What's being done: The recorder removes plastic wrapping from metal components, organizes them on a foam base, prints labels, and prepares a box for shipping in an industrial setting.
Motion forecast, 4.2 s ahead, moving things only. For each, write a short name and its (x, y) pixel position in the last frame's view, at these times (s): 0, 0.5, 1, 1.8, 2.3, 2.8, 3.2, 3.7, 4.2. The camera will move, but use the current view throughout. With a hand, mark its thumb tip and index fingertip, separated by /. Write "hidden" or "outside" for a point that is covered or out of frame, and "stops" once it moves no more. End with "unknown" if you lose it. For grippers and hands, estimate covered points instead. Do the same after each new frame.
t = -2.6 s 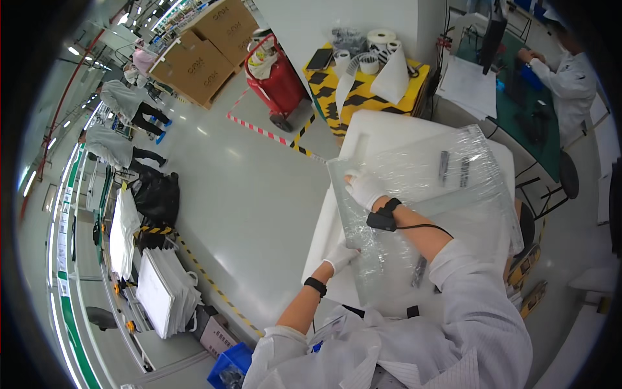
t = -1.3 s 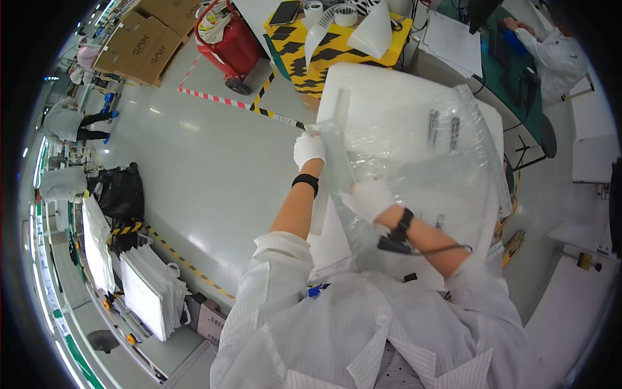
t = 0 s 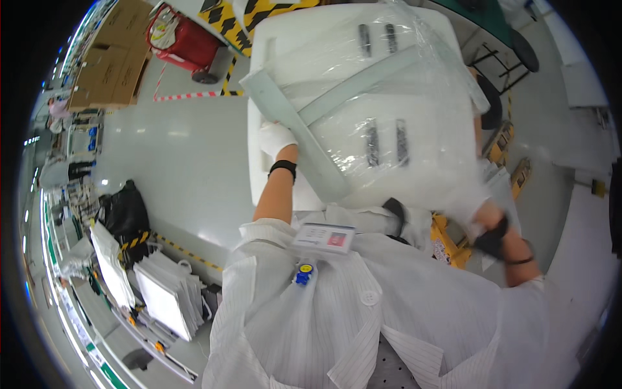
H-shaped gray metal bracket: (358, 85) (375, 81) (380, 81) (378, 82) (378, 89) (393, 98) (422, 125) (437, 118) (434, 110)
clear plastic wrap: (374, 122) (402, 92) (383, 90) (394, 99) (369, 105) (379, 98) (378, 93) (382, 81) (387, 84)
left hand: (281, 121)/(279, 126) (311, 148)/(302, 147) (301, 148)/(303, 157) (290, 154)/(288, 162) (292, 159)/(289, 165) (279, 145)/(254, 145) (231, 118)/(228, 114) (220, 138)/(217, 132) (203, 185)/(226, 168)
right hand: (448, 197)/(443, 183) (434, 89)/(432, 79) (468, 74)/(468, 69) (468, 115)/(468, 114) (455, 69)/(454, 53) (377, 100)/(375, 99) (400, 130)/(403, 126) (418, 131)/(425, 129) (419, 116)/(424, 115)

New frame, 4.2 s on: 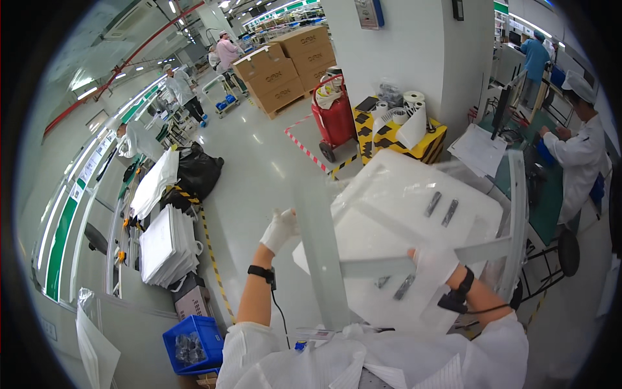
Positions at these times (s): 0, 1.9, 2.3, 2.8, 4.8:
H-shaped gray metal bracket: (428, 259) (252, 219) (199, 182) (135, 239) (435, 211)
clear plastic wrap: (408, 229) (274, 289) (295, 259) (165, 240) (259, 251)
left hand: (280, 207)/(297, 211) (220, 275)/(220, 276) (224, 277)/(226, 279) (205, 205)/(207, 195) (242, 233)/(252, 228)
right hand: (415, 257)/(420, 259) (224, 223)/(233, 203) (183, 157)/(193, 143) (133, 242)/(134, 217) (440, 218)/(450, 213)

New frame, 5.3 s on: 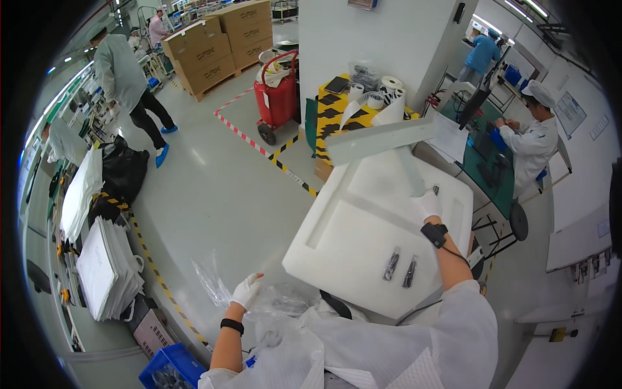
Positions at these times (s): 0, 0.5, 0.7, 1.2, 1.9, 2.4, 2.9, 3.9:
H-shaped gray metal bracket: (420, 193) (446, 230) (436, 250) (414, 220) (386, 201) stops
clear plastic wrap: (258, 297) (230, 298) (229, 292) (243, 294) (178, 287) (132, 183) (99, 172) (116, 143)
left hand: (257, 285)/(261, 276) (215, 285)/(221, 282) (215, 276)/(222, 275) (219, 285)/(224, 285) (154, 268)/(156, 266) (118, 165)/(125, 159) (103, 210)/(102, 212) (108, 223)/(110, 227)
right hand: (412, 198)/(423, 196) (443, 210)/(440, 213) (435, 226)/(437, 226) (428, 200)/(431, 205) (417, 148)/(434, 157) (150, 193)/(150, 178) (103, 173)/(101, 173) (115, 149)/(118, 146)

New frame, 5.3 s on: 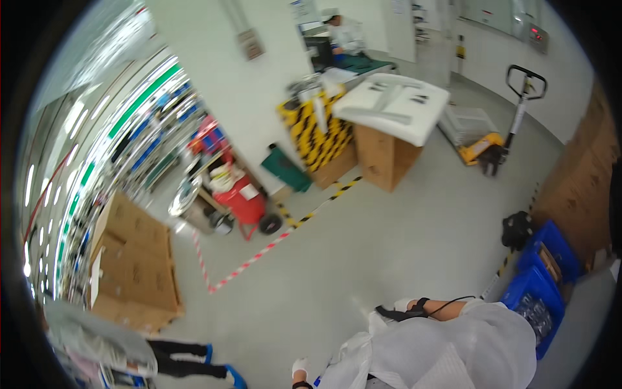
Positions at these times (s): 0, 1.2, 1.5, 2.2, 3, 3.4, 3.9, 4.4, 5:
H-shaped gray metal bracket: (387, 96) (387, 96) (383, 101) (388, 102) (388, 110) (390, 108) (390, 98) (394, 94) (394, 94)
left hand: (311, 358)/(309, 357) (414, 167)/(415, 175) (395, 152)/(398, 158) (395, 142)/(397, 154) (397, 138)/(399, 151) (398, 141)/(401, 153) (406, 135)/(399, 145) (406, 140)/(399, 147) (464, 144)/(466, 146)
right hand: (409, 313)/(412, 314) (428, 80)/(422, 75) (396, 91)/(387, 87) (400, 92)/(393, 92) (401, 98)/(394, 97) (402, 95)/(395, 96) (399, 86)/(386, 80) (435, 96)/(433, 97) (431, 95)/(431, 98)

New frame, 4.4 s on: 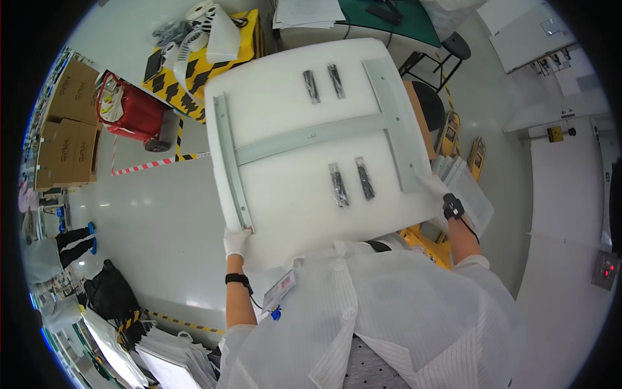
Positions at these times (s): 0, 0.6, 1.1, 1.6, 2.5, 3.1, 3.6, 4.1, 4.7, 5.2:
white foam base: (316, 151) (318, 159) (317, 165) (318, 161) (325, 153) (311, 157) (317, 156) (312, 154) stops
left hand: (250, 228)/(239, 225) (333, 294)/(336, 293) (336, 277)/(335, 269) (355, 273)/(345, 267) (419, 182)/(408, 158) (383, 247)/(380, 250) (365, 308)/(359, 307) (350, 303)/(355, 299) (345, 295)/(350, 292) (346, 306)/(349, 304)
right hand: (417, 179)/(420, 169) (407, 177)/(405, 177) (411, 170)/(407, 165) (410, 169)/(405, 168) (412, 179)/(406, 177) (413, 177)/(405, 177) (420, 171)/(406, 175) (416, 172)/(407, 172) (366, 277)/(357, 273) (359, 289)/(352, 282)

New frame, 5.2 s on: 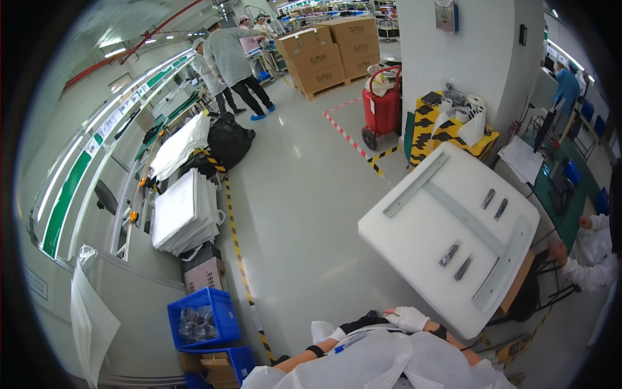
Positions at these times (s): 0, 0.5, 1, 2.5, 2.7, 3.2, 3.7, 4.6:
white cloth: hidden (381, 293) (436, 291) (431, 300) (430, 302) (423, 301) stops
left hand: (345, 333)/(346, 336) (361, 302)/(374, 294) (342, 335)/(342, 333) (347, 336)/(348, 332) (347, 337)/(348, 335) (354, 331)/(355, 329) (354, 331)/(355, 330) (351, 338)/(351, 337)
right hand: (387, 318)/(385, 313) (396, 275)/(398, 270) (459, 277)/(450, 278) (450, 290)/(441, 292) (447, 291)/(440, 295) (442, 288)/(435, 293) (442, 291)/(436, 295) (435, 296)/(431, 298)

